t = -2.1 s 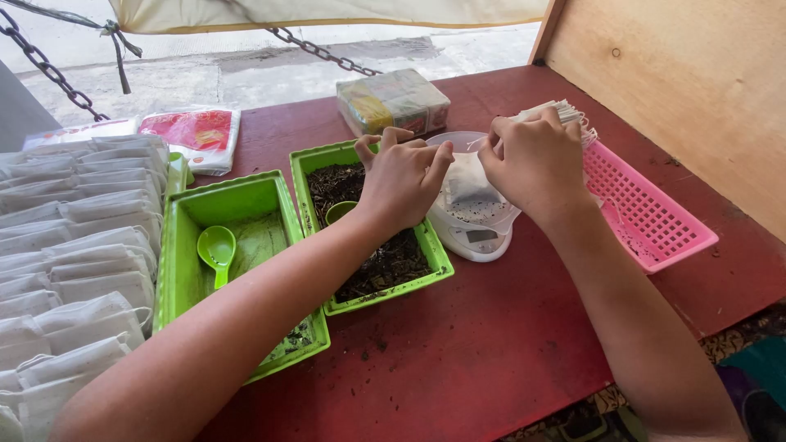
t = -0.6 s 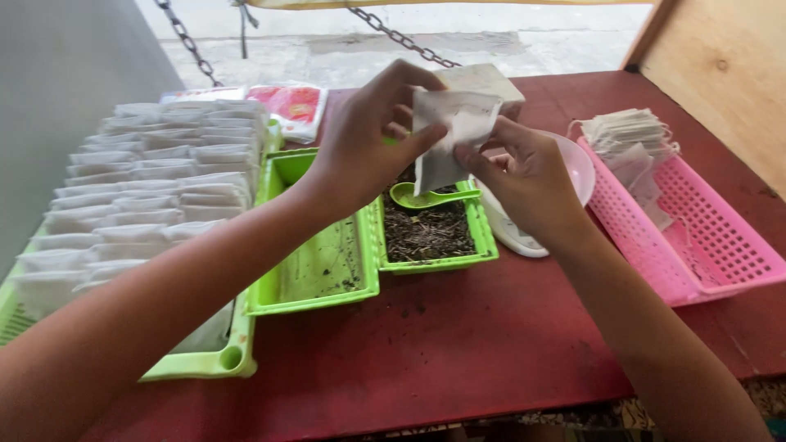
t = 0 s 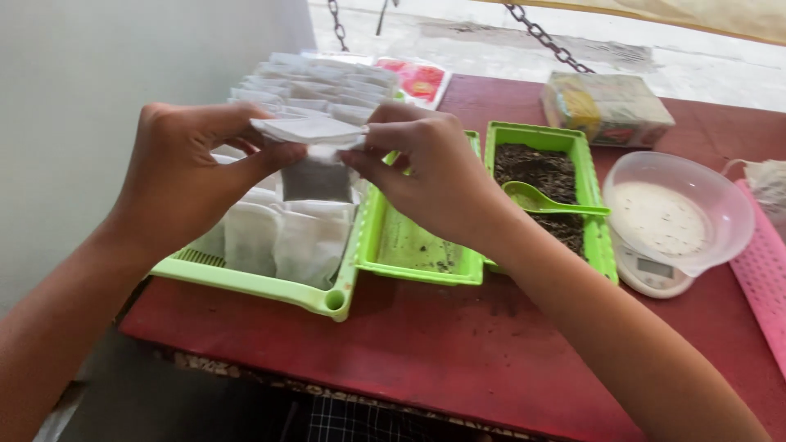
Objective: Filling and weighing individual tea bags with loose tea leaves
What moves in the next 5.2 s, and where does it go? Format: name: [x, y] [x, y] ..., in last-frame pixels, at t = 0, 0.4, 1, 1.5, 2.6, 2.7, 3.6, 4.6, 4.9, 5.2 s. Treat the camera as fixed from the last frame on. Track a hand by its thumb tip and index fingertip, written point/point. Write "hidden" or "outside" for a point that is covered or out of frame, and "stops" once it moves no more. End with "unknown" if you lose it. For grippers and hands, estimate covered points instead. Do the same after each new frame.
white filled tea bag: [314, 157] [218, 194] [235, 194] [269, 238] [275, 241] [276, 242] [387, 119] [420, 146] [424, 134] [426, 136]
green plastic spoon: [407, 175] [407, 175] [407, 175] [407, 175] [407, 175] [407, 175] [407, 175] [448, 196] [464, 160] [458, 153]
left hand: [303, 155]/[288, 133] [189, 193]/[212, 166] [214, 187]/[215, 163] [247, 235]/[256, 220] [253, 231]/[259, 220] [254, 230]/[260, 218] [372, 107]/[362, 95] [398, 125]/[405, 123] [403, 124]/[414, 106] [412, 113]/[417, 117]
right hand: [345, 155]/[376, 176] [257, 197]/[233, 183] [266, 191]/[258, 196] [313, 245]/[322, 201] [313, 282]/[259, 159] [316, 283]/[261, 166] [438, 162]/[423, 144] [473, 170]/[472, 179] [486, 138]/[481, 141] [480, 123]/[466, 127]

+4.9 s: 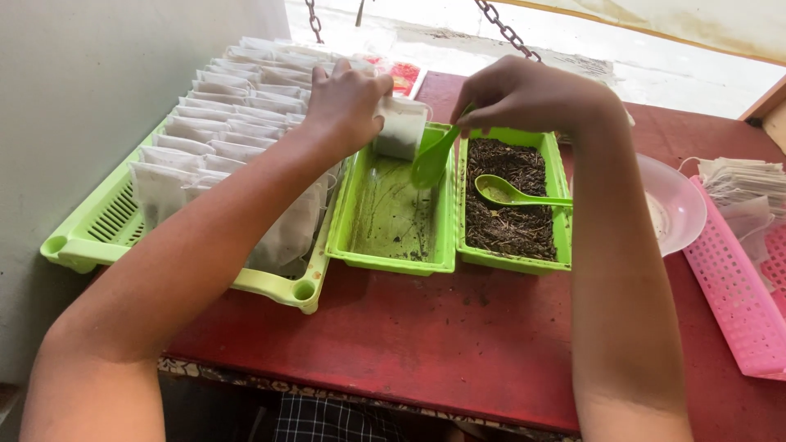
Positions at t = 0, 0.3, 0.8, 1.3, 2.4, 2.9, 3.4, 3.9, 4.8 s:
green plastic spoon: [438, 153] [433, 147] [439, 76] [312, 81] [315, 98] stops
white drawstring tea bag: hidden hidden hidden hidden hidden hidden hidden outside [530, 179]
left hand: [378, 117]/[389, 99] [387, 106]/[392, 109] [407, 62]/[411, 52] [305, 74]/[312, 74] [514, 122]/[519, 128] outside [771, 227]/[768, 215] outside/[753, 191] [533, 174]/[506, 189]
right hand: [460, 128]/[455, 132] [455, 114]/[441, 119] [478, 38]/[467, 38] [441, 52]/[441, 40] outside outside [757, 269]/[770, 251] outside [579, 184]/[590, 159]

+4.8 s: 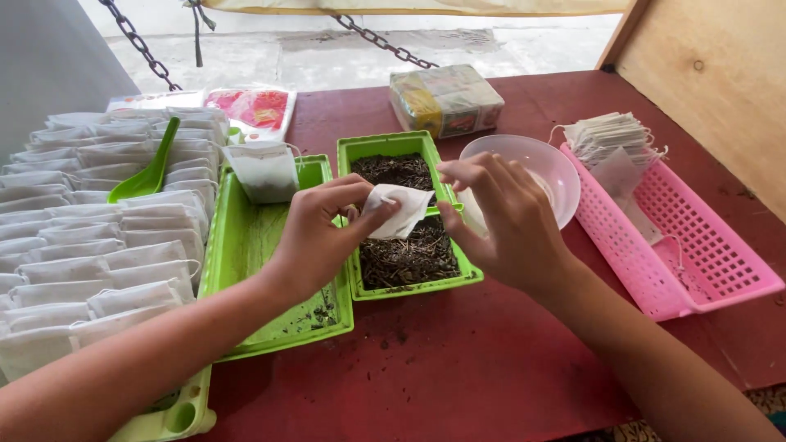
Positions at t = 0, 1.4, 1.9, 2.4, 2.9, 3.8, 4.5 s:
white drawstring tea bag: [395, 210] [400, 188] [389, 207] [393, 219] [392, 218] [395, 224] [396, 231]
left hand: [396, 204]/[376, 226] [365, 194]/[365, 186] [346, 184]/[367, 176] [398, 231]/[403, 193] [392, 230]/[399, 200] [413, 261]/[414, 185] [400, 264]/[414, 202]
right hand: [444, 202]/[442, 177] [457, 192]/[439, 182] [426, 222]/[418, 208] [419, 231]/[418, 208] [417, 233]/[419, 223] [419, 238]/[408, 214] [416, 248]/[407, 224]

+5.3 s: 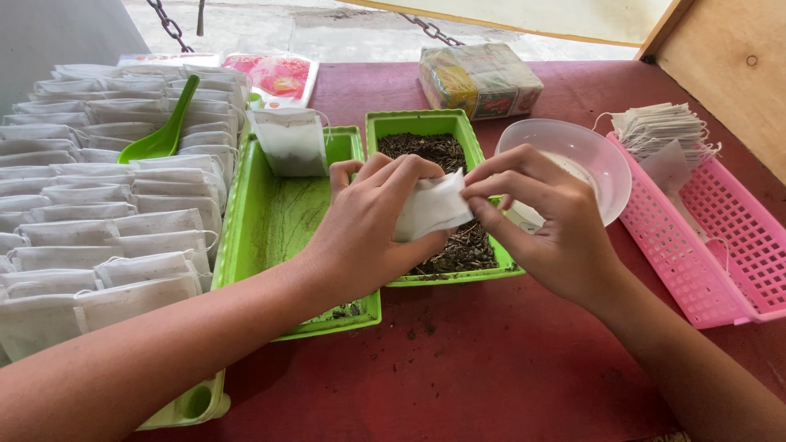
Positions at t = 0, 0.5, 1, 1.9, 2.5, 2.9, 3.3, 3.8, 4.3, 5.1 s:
white drawstring tea bag: [432, 206] [434, 199] [439, 197] [442, 204] [446, 209] [446, 211] [450, 215] [442, 209] [399, 161] [401, 178]
left hand: [446, 236]/[440, 187] [438, 240]/[443, 166] [406, 234]/[447, 161] [427, 240]/[452, 163] [453, 265]/[462, 158] [435, 251]/[459, 171] [432, 251]/[467, 177] [445, 242]/[450, 189] [422, 167]/[407, 140] [410, 199]/[406, 155]
right hand: [471, 200]/[461, 199] [475, 195]/[466, 193] [473, 208]/[480, 192] [468, 219]/[462, 204] [473, 206]/[453, 216] [464, 223]/[455, 209] [464, 231]/[452, 197] [481, 203]/[480, 201] [490, 199]/[479, 176] [477, 196]/[465, 193]

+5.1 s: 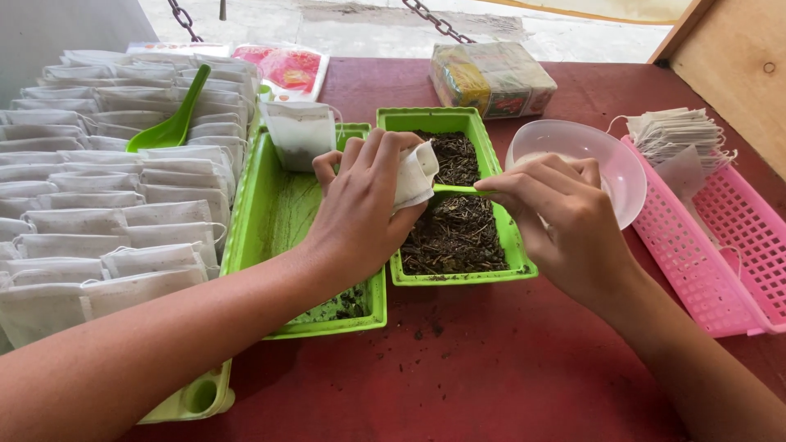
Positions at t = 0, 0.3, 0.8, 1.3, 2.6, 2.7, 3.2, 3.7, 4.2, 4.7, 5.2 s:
green plastic spoon: [447, 190] [448, 202] [462, 204] [477, 217] [450, 216] [449, 214] [467, 207] [467, 207] [462, 202] [457, 205] [482, 156]
right hand: [491, 197]/[479, 193] [501, 193]/[481, 196] [524, 190]/[493, 187] [517, 191]/[497, 199] [479, 211]/[472, 211] [481, 209]/[473, 206] [488, 269]/[459, 286] outside [491, 204]/[505, 193] [489, 201]/[486, 192] [522, 171]/[517, 162]

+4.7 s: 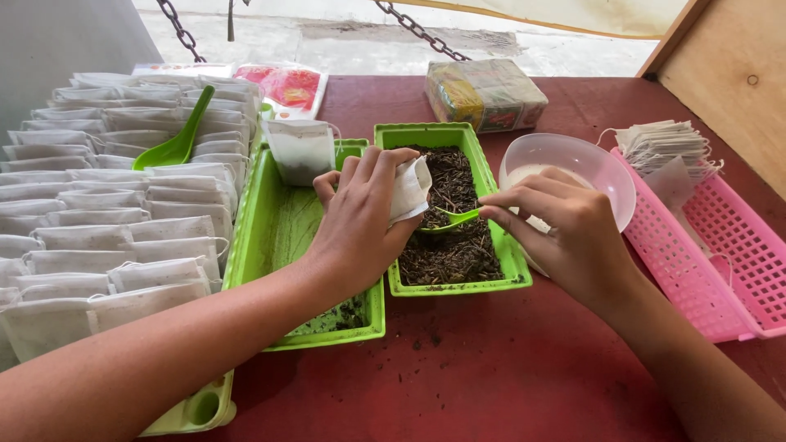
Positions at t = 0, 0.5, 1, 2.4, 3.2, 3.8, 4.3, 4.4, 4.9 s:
green plastic spoon: [453, 219] [476, 171] [478, 192] [465, 228] [494, 194] [471, 208] [464, 212] [458, 213] [449, 212]
white drawstring tea bag: [409, 189] [411, 189] [409, 191] [403, 188] [410, 205] [417, 211] [418, 213] stops
left hand: [417, 217]/[416, 162] [417, 217]/[415, 168] [419, 212]/[411, 174] [415, 208]/[409, 163] [424, 221]/[417, 194] [441, 243]/[424, 203] [441, 242]/[434, 200] [448, 238]/[436, 200] [449, 229]/[443, 197]
right hand: [484, 214]/[481, 205] [514, 186]/[510, 177] [543, 207]/[505, 187] [489, 217]/[484, 220] [547, 164]/[528, 177] [504, 208]/[491, 187] [492, 220]/[486, 215] [486, 227]/[481, 220] [484, 244]/[477, 240]

